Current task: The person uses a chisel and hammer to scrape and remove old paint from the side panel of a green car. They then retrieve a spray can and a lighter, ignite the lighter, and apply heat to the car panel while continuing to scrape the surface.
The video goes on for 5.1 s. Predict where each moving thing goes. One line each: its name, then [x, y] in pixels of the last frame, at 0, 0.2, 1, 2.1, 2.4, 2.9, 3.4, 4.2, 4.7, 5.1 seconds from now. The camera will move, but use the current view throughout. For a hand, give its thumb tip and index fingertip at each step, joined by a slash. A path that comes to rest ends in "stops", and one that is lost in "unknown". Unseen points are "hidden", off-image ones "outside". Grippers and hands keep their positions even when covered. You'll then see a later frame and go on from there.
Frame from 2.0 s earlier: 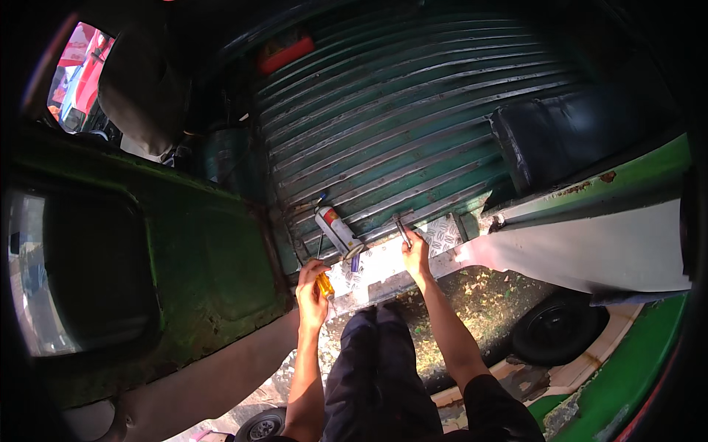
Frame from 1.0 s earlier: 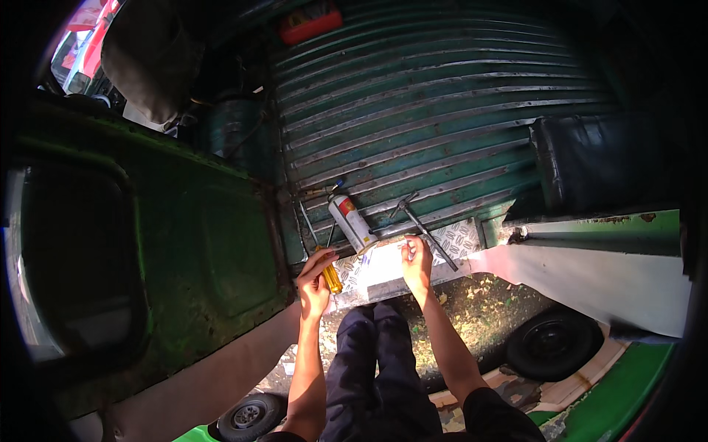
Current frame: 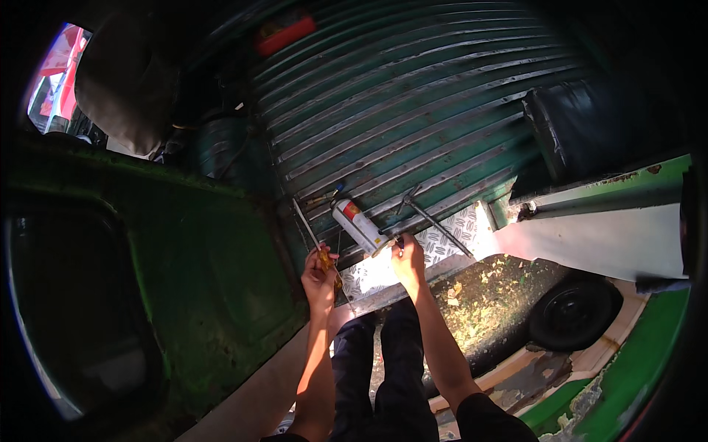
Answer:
white and red gas can with torch head: [360, 227] [357, 222] [406, 270] [570, 406] [603, 387] [650, 322] [665, 287] [678, 263] [682, 254] [683, 250]
long yellow-handled screwdriver: [315, 241] [315, 237] [322, 258] [597, 365] [621, 350] [657, 287] [668, 264] [682, 252] stops
short yellow-handled screwdriver: [336, 282] [336, 281] [345, 303] [548, 386] [582, 367] hidden hidden hidden hidden hidden
small dark blue lighter: [399, 243] [381, 227] [425, 286] [558, 404] [592, 389] [641, 332] [659, 301] [670, 276] [676, 282] [678, 275]
left hand: [334, 268]/[325, 249] [331, 260]/[325, 244] [348, 277]/[345, 275] [565, 379]/[566, 369] [596, 361]/[594, 351] [633, 312]/[636, 295] [648, 287]/[649, 273] [667, 271]/[668, 256] [668, 263]/[670, 253] [668, 260]/[671, 249]
right hand: [390, 244]/[400, 237] [365, 239]/[384, 221] [396, 295]/[407, 278] [552, 395]/[559, 374] [588, 377]/[592, 361] [637, 316]/[637, 316] [657, 286]/[653, 286] [669, 268]/[663, 263] [674, 276]/[668, 277] [676, 271]/[669, 274]

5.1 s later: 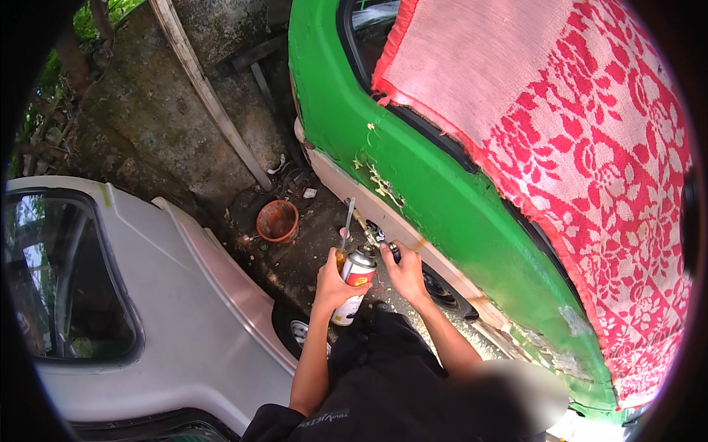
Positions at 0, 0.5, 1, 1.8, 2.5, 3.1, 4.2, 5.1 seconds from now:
white and red gas can with torch head: [353, 288] [350, 276] [347, 271] [340, 272] [337, 275] [338, 269] [315, 289] [313, 295]
long yellow-handled screwdriver: [343, 243] [334, 234] [327, 231] [320, 233] [316, 236] [315, 229] [288, 255] [286, 259]
small dark blue lighter: [395, 253] [385, 235] [376, 228] [369, 232] [368, 236] [359, 239] [350, 218] [360, 225]
left hand: [371, 284]/[346, 258] [366, 271]/[338, 248] [364, 264]/[332, 245] [356, 267]/[325, 243] [353, 271]/[324, 246] [353, 264]/[323, 237] [326, 298]/[299, 257] [324, 306]/[297, 262]
right hand: [384, 245]/[390, 255] [374, 227]/[381, 240] [364, 225]/[373, 230] [357, 228]/[369, 230] [352, 235]/[360, 235] [338, 245]/[337, 245] [348, 200]/[351, 223] [361, 207]/[359, 231]

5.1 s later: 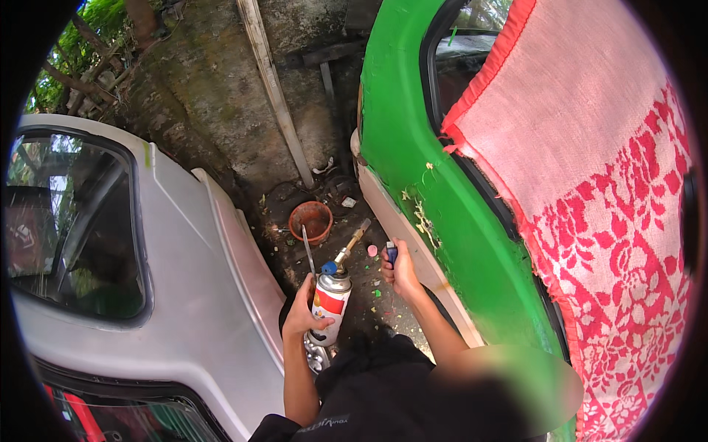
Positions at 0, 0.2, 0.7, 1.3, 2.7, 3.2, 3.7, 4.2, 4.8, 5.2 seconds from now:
white and red gas can with torch head: [329, 308] [332, 306] [331, 307] [338, 294] stops
small dark blue lighter: [392, 253] [389, 242] [388, 244] [376, 269] [368, 265] stops
left hand: [336, 322]/[322, 272] [337, 320]/[325, 271] [337, 321]/[322, 269] [349, 302]/[324, 276] stops
right hand: [397, 236]/[389, 259] [393, 227]/[387, 250] [396, 228]/[385, 248] [359, 263]/[369, 270] [357, 259]/[365, 270] [356, 261]/[365, 252] [355, 264]/[365, 250] [358, 259]/[367, 266] [352, 263]/[364, 251] [363, 265]/[363, 262]

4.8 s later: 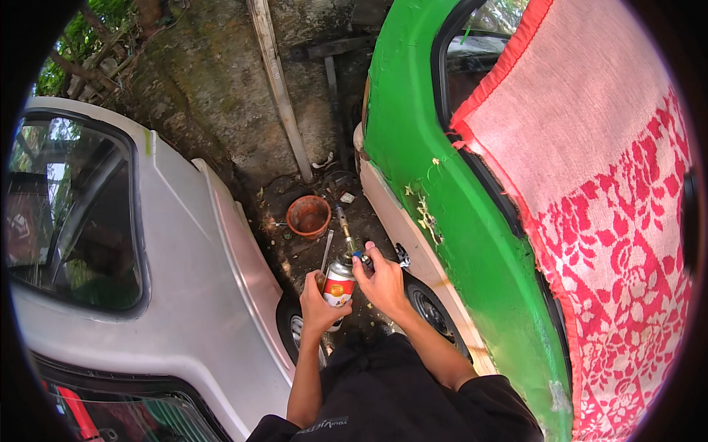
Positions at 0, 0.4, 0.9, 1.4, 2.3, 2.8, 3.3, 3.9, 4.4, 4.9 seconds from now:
white and red gas can with torch head: [337, 293] [336, 290] [350, 287] [355, 289] [394, 290] [396, 281] [399, 287] [380, 293] [384, 301] [377, 303]
long yellow-handled screwdriver: [323, 269] [313, 267] [324, 255] [328, 258] [358, 267] [347, 266] [354, 263] [378, 232] stops
left hand: [349, 301]/[323, 276] [349, 298]/[322, 273] [363, 293]/[345, 265] [369, 292]/[349, 269] [372, 296]/[372, 277] [361, 288]/[361, 278] [367, 282]/[362, 269] [380, 281]/[386, 272] [386, 289]/[393, 277] [383, 293]/[387, 279]
right hand: [355, 260]/[367, 248] [366, 263]/[365, 259] [365, 273]/[362, 255] [371, 271]/[361, 260] [382, 285]/[406, 263] [384, 277]/[410, 257] [387, 280]/[409, 266] [367, 289]/[394, 264] [375, 298]/[401, 271] [374, 301]/[399, 274]

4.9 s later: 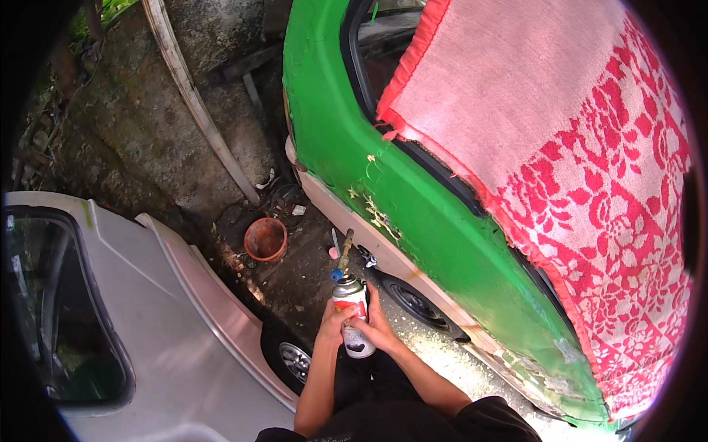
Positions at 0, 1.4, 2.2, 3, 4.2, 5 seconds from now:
white and red gas can with torch head: [353, 317] [353, 308] [360, 304] [373, 308] [374, 304] [376, 300]
long yellow-handled screwdriver: [336, 246] [389, 271] [407, 260] [411, 257] [396, 299] [404, 289]
left hand: [355, 306]/[356, 290] [364, 301]/[365, 285] [372, 302]/[374, 283] [386, 309]/[387, 290] [387, 299]/[386, 282] [395, 305]/[381, 280]
right hand: [349, 317]/[366, 281] [387, 298]/[389, 289] [411, 283]/[415, 266] [417, 280]/[420, 262] [373, 337]/[396, 321] [405, 310]/[404, 306]

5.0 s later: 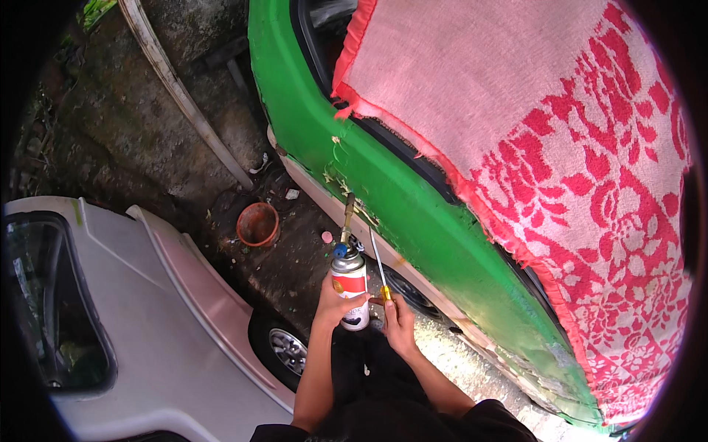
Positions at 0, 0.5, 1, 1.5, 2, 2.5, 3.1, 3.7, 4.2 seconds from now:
white and red gas can with torch head: [351, 292] [349, 293] [346, 299] [340, 301] [340, 303] [338, 296] [330, 303] [324, 304] [324, 310]
long yellow-handled screwdriver: [383, 280] [386, 239] [392, 245] [387, 244] [399, 259] [397, 260] [388, 246] [379, 240] [385, 246]
left hand: [370, 298]/[357, 270] [367, 300]/[354, 270] [362, 307]/[353, 275] [358, 309]/[350, 277] [358, 312]/[349, 278] [355, 306]/[347, 272] [347, 312]/[337, 278] [343, 314]/[332, 282] [342, 317]/[330, 285]
right hand: [383, 303]/[383, 297] [397, 260]/[394, 242] [403, 264]/[399, 248] [398, 259]/[394, 244] [409, 273]/[396, 280] [407, 275]/[401, 257] [399, 261]/[392, 249] [392, 259]/[385, 246] [399, 265]/[393, 252]

